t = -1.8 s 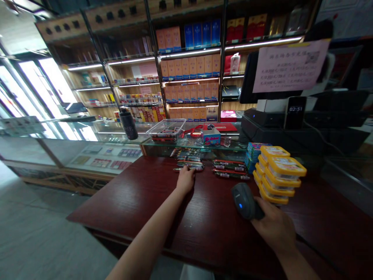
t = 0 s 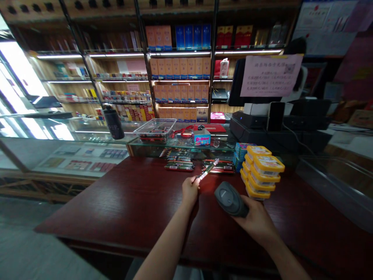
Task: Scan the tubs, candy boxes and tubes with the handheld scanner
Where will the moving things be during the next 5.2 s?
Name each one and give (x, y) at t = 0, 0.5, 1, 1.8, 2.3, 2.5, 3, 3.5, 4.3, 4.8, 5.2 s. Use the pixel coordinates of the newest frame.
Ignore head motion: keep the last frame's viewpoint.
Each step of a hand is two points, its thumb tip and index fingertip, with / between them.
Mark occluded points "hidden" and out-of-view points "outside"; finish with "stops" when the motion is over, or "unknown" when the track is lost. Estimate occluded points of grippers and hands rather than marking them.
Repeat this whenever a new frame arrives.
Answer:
dark patterned tube: (207, 171) hidden hidden (180, 171) (179, 171) (179, 171) (179, 171) (179, 171) (179, 171) hidden hidden
dark tube with pink ends: (219, 171) (219, 171) (219, 171) (219, 171) (219, 171) (221, 170) (218, 169) (209, 173) (208, 173) (184, 175) (180, 176)
right hand: (233, 211)/(231, 205) (237, 205)/(235, 198) (244, 205)/(242, 197) (243, 204)/(241, 196) (244, 205)/(241, 196) (243, 205)/(240, 196) (243, 205)/(240, 195) (236, 209)/(234, 202) (241, 207)/(237, 198) stops

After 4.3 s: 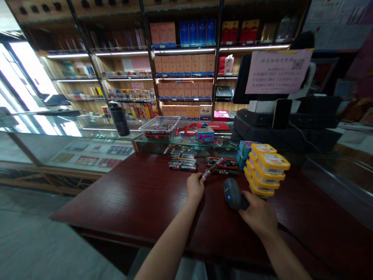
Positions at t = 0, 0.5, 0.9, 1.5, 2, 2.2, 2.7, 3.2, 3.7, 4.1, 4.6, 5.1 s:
dark tube with pink ends: (212, 170) (188, 170) (184, 171) (183, 170) (183, 170) (183, 170) (183, 170) (183, 170) hidden hidden hidden hidden
dark green patterned tube: (224, 172) (224, 172) (224, 172) (224, 171) (218, 174) (215, 171) (211, 170) (211, 170) (203, 170) (186, 174) (186, 173) (179, 173)
left hand: (203, 179)/(204, 176) (175, 172)/(179, 167) (184, 176)/(187, 172) (209, 174)/(213, 168) (210, 179)/(212, 177) (205, 180)/(208, 175) (203, 178)/(205, 173) (203, 178)/(205, 173) (192, 175)/(195, 170) (180, 174)/(183, 170) (189, 174)/(190, 168) (210, 163)/(212, 160)

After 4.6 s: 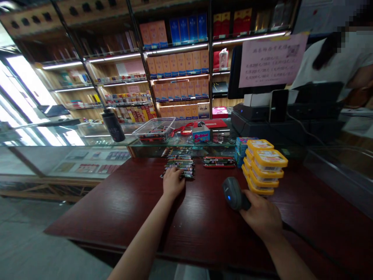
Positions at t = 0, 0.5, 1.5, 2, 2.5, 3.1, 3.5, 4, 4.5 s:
red patterned tube: (220, 166) (220, 164) (205, 179) (204, 179) (203, 179) (201, 177) (183, 179) (179, 182) (168, 184)
left hand: (184, 178)/(185, 171) (206, 164)/(208, 160) (199, 188)/(198, 187) (198, 187)/(198, 188) (198, 188)/(198, 187) (196, 186)/(197, 181) (168, 183)/(173, 179) (174, 182)/(177, 179) (207, 169)/(210, 166)
right hand: (245, 204)/(241, 194) (244, 203)/(239, 195) (241, 207)/(238, 197) (230, 212)/(230, 204) (232, 210)/(233, 205) (240, 201)/(238, 194) (242, 202)/(241, 195) stops

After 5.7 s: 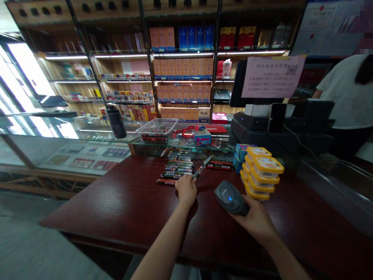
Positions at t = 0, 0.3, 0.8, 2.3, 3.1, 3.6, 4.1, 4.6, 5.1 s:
dark patterned tube: (202, 168) (203, 168) (203, 168) (183, 168) hidden hidden hidden hidden hidden
dark green patterned tube: hidden hidden hidden (218, 167) (221, 172) (205, 170) (205, 171) (201, 170) (181, 166)
left hand: (194, 180)/(194, 178) (194, 179)/(194, 178) (194, 179)/(194, 177) (181, 169)/(183, 164) (208, 173)/(212, 172) (194, 181)/(197, 175) (194, 180)/(196, 175) (189, 177)/(192, 171) (169, 171)/(173, 168)
right hand: (231, 210)/(230, 202) (232, 210)/(230, 203) (235, 204)/(233, 198) (239, 203)/(237, 195) (240, 204)/(237, 196) (239, 206)/(237, 196) (239, 207)/(238, 199) stops

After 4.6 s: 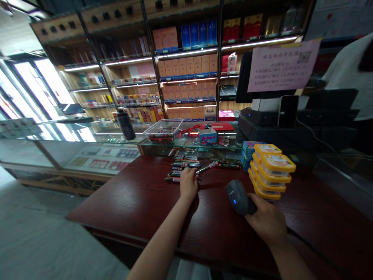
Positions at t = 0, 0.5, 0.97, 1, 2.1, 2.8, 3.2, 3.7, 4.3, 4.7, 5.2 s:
dark green patterned tube: (206, 168) (186, 165) (187, 165) (187, 165) hidden hidden hidden hidden hidden hidden hidden
red and green patterned tube: hidden (224, 165) (224, 165) (224, 165) (228, 164) (215, 172) (208, 169) (207, 169) (194, 165) (189, 169) (188, 169)
left hand: (195, 175)/(198, 170) (175, 170)/(180, 167) (179, 169)/(182, 164) (179, 169)/(182, 164) (218, 165)/(218, 165) (201, 179)/(204, 175) (197, 177)/(198, 177) (197, 178)/(198, 177) (183, 172)/(186, 167) (177, 173)/(180, 167) (190, 171)/(189, 162)
right hand: (248, 206)/(245, 197) (248, 205)/(245, 197) (246, 205)/(245, 197) (246, 205)/(245, 197) (250, 205)/(245, 195) (247, 206)/(245, 197) (236, 204)/(236, 197) (231, 207)/(231, 199) (245, 202)/(244, 195) stops

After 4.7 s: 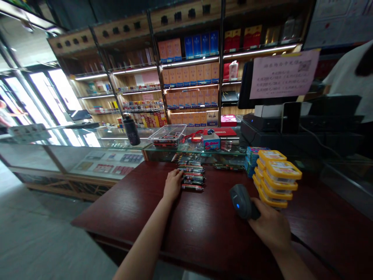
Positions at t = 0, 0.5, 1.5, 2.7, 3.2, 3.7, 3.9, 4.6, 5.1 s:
dark patterned tube: (229, 167) (229, 167) (232, 169) (214, 172) (211, 169) (192, 161) (192, 162) hidden hidden
left hand: (181, 178)/(185, 172) (194, 177)/(193, 167) (222, 171)/(221, 173) (208, 182)/(207, 180) (199, 179)/(201, 175) (183, 165)/(187, 162) (180, 166)/(185, 163) (216, 166)/(219, 164) (218, 171)/(220, 172)
right hand: (250, 210)/(249, 201) (252, 210)/(251, 201) (254, 210)/(252, 201) (240, 214)/(238, 206) (253, 210)/(249, 202) (251, 211)/(246, 205) (251, 211)/(247, 205) (254, 208)/(248, 201) (255, 208)/(250, 201)

